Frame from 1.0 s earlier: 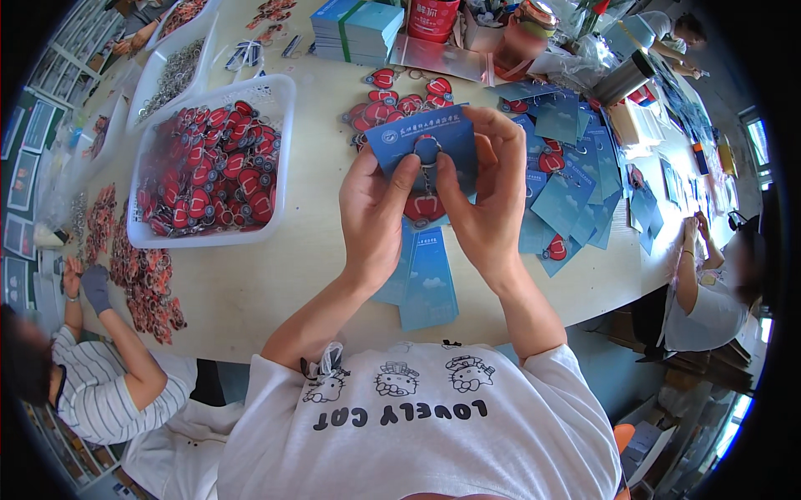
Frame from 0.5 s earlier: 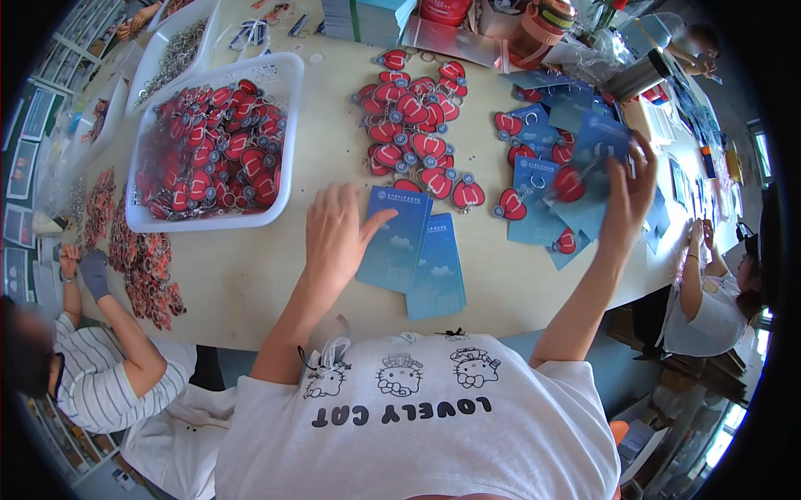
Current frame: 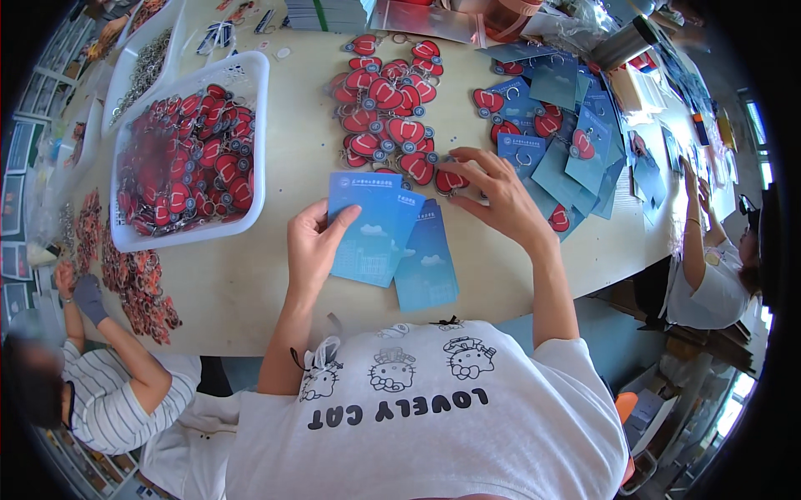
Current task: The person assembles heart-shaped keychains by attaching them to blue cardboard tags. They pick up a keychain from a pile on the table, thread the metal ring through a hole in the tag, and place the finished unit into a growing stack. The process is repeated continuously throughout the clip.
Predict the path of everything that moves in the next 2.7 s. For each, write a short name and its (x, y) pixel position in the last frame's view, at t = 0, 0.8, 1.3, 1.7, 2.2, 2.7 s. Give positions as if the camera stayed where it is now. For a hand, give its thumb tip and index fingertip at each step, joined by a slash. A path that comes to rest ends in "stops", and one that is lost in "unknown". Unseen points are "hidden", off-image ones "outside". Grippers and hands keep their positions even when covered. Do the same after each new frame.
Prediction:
blue cardboard tag: (364, 227) (389, 233) (392, 128) (414, 136) (418, 145) (423, 155)
red heart keychain: (451, 179) (456, 128) (445, 154) (429, 164) (427, 179) (431, 185)
blue cardboard tag: (400, 227) (441, 213) stops
left hand: (357, 207)/(357, 204) (372, 219)/(375, 215) (371, 123)/(375, 110) (411, 136)/(399, 109) (407, 140)/(406, 113) (408, 140)/(410, 112)
right hand: (458, 194)/(455, 172) (469, 147)/(465, 131) (458, 117)/(463, 107) (435, 118)/(442, 110) (440, 127)/(470, 79) (448, 134)/(477, 80)

